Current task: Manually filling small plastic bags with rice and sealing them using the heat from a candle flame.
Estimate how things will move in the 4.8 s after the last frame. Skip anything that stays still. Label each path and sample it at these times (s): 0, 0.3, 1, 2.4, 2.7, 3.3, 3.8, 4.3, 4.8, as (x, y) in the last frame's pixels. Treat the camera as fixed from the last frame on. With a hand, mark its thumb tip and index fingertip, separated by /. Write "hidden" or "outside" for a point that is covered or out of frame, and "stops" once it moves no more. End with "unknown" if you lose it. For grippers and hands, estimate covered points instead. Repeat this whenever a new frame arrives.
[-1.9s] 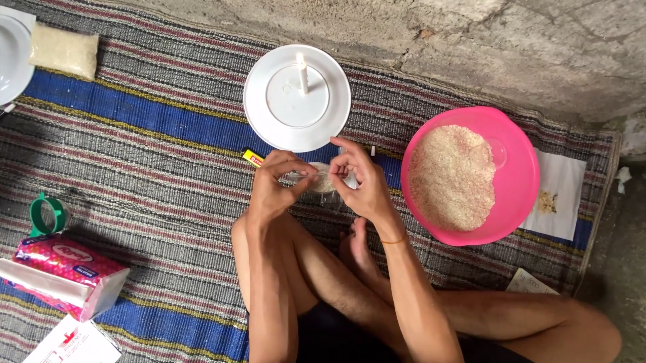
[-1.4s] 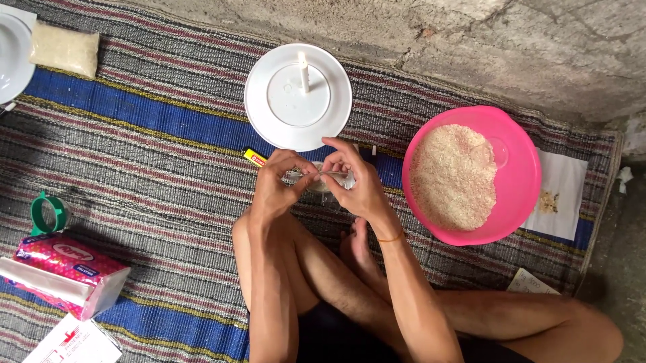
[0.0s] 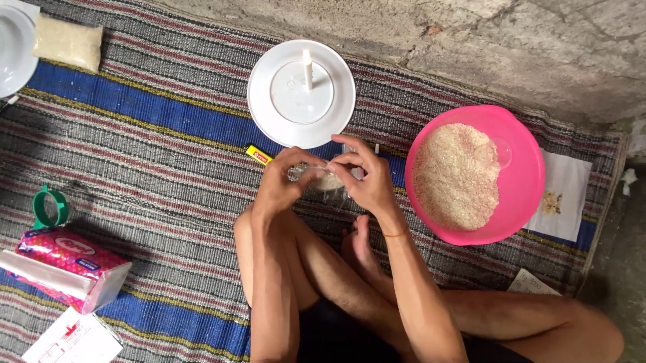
right hand: (330, 164)/(330, 136) (322, 181)/(323, 137) (335, 171)/(340, 134) (337, 170)/(339, 135) (335, 169)/(338, 136) (335, 172)/(329, 139) (332, 175)/(325, 181) (334, 168)/(329, 164) (334, 162)/(330, 151)

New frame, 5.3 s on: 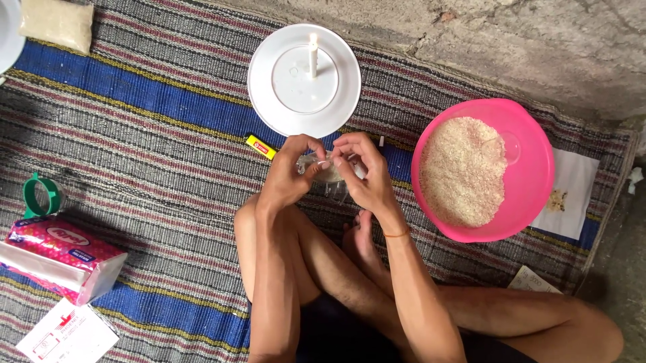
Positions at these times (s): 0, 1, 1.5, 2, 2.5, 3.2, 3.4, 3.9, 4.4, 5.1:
clear plastic bag of rice: (327, 168) (323, 168) (321, 167) (325, 166) (325, 164) (326, 159) (325, 154) (325, 152) (324, 151) (323, 144)
left hand: (324, 168)/(324, 160) (315, 170)/(318, 171) (317, 170)/(316, 169) (319, 161)/(315, 156) (315, 157)/(308, 155) (326, 150)/(324, 144) (324, 138)/(321, 136) (322, 134)/(306, 122) (315, 134)/(301, 126) (292, 132)/(277, 120)
right hand: (336, 159)/(333, 144) (333, 167)/(326, 141) (330, 165)/(320, 145) (336, 160)/(328, 141) (340, 157)/(338, 133) (341, 149)/(342, 121) (346, 143)/(344, 117) (338, 140)/(345, 108) (336, 153)/(348, 112) (313, 157)/(319, 117)

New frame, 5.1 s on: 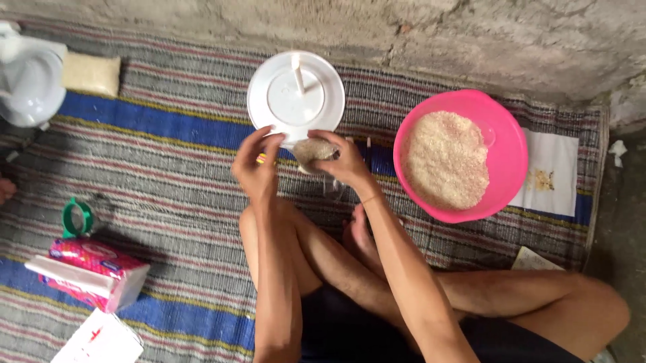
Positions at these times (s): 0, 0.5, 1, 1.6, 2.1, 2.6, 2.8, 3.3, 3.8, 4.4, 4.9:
clear plastic bag of rice: (314, 153) (323, 147) (334, 146) (347, 189) (351, 215) (338, 221) (331, 224) (323, 221) (320, 215) (320, 214) (353, 237)
left hand: (282, 141)/(267, 131) (184, 197)/(164, 178) (271, 184)/(237, 143) (349, 228)/(342, 168) (356, 256)/(354, 196) (335, 254)/(334, 199) (330, 253)/(329, 195) (323, 259)/(324, 196) (317, 247)/(327, 190) (312, 253)/(318, 196) (319, 281)/(344, 220)
right hand: (306, 166)/(308, 130) (312, 153)/(335, 102) (332, 154)/(350, 108) (347, 192)/(365, 143) (407, 147)/(371, 148) (399, 163)/(374, 155) (398, 166)/(376, 158) (365, 194)/(357, 170) (361, 191)/(362, 165) (360, 198)/(370, 155) (389, 224)/(402, 151)

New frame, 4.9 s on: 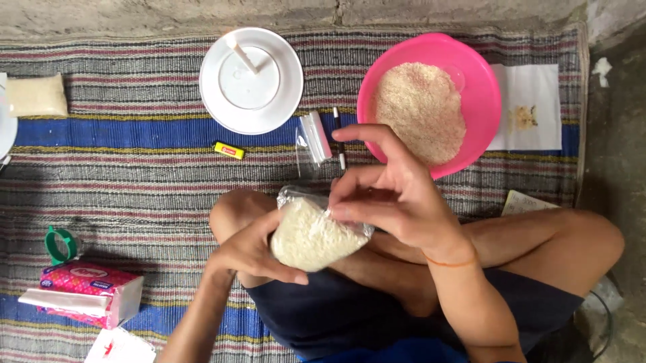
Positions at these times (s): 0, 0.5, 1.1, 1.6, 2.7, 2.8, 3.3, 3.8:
clear plastic bag of rice: (315, 234) (323, 243) (328, 241) (341, 251) (327, 295) (309, 291) (287, 291) (284, 292)
left hand: (297, 283)/(313, 215) (327, 286)/(332, 222) (336, 280)/(336, 215) (322, 235)/(345, 221) (320, 281)/(318, 267) (309, 273)/(307, 264) (282, 270)/(281, 267) (270, 277)/(260, 273)
right hand: (337, 218)/(336, 136) (346, 251)/(324, 175) (349, 233)/(349, 161) (358, 238)/(367, 167) (342, 273)/(334, 263) (324, 272)/(318, 265) (296, 256)/(283, 266) (303, 256)/(284, 271)

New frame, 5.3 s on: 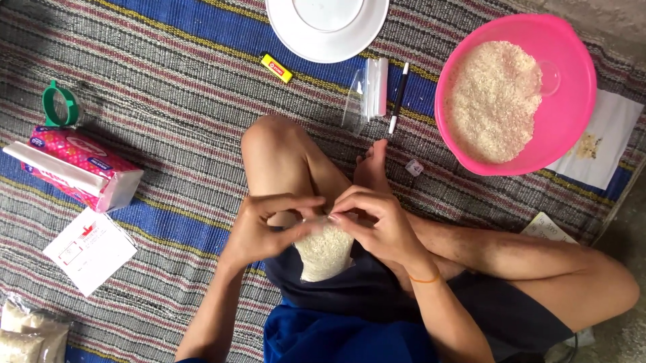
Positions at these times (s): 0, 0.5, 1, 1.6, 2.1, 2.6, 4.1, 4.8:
clear plastic bag of rice: (324, 249) (328, 244) (333, 249) (364, 209) (414, 221) (430, 228) (421, 227) (408, 225)
left hand: (320, 232)/(320, 208) (314, 213)/(314, 201) (334, 227)/(322, 200) (382, 256)/(372, 252) (429, 274)/(415, 219) (440, 223)/(439, 221) (432, 224)/(432, 210) (417, 205)/(420, 193)
right hand: (334, 217)/(327, 218) (340, 212)/(338, 215) (344, 211)/(342, 217) (401, 266)/(411, 239) (448, 234)/(448, 227) (459, 220)/(457, 220) (449, 216)/(449, 212) (439, 205)/(441, 195)

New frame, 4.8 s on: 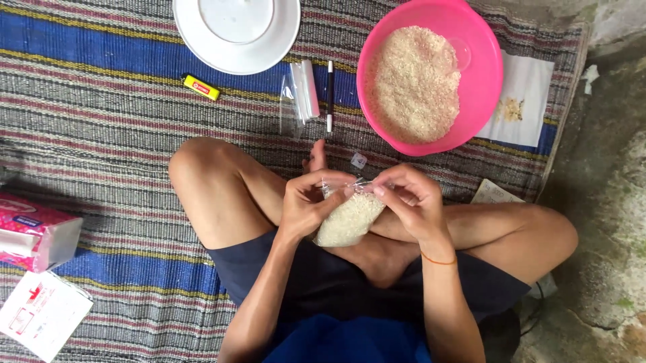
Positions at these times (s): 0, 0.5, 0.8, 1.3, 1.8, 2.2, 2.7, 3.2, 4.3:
left hand: (354, 194)/(353, 182) (346, 189)/(349, 181) (352, 195)/(352, 184) (345, 200)/(346, 195) (347, 200)/(354, 195) (344, 200)/(348, 194) (344, 217)/(352, 216) (355, 219)/(356, 192) (345, 209)/(340, 214)
right hand: (374, 190)/(374, 180) (367, 195)/(367, 186) (369, 194)/(370, 186) (372, 201)/(368, 200) (367, 202)/(362, 190) (368, 203)/(363, 198) (373, 217)/(371, 215) (367, 211)/(363, 210) (367, 205)/(355, 213)

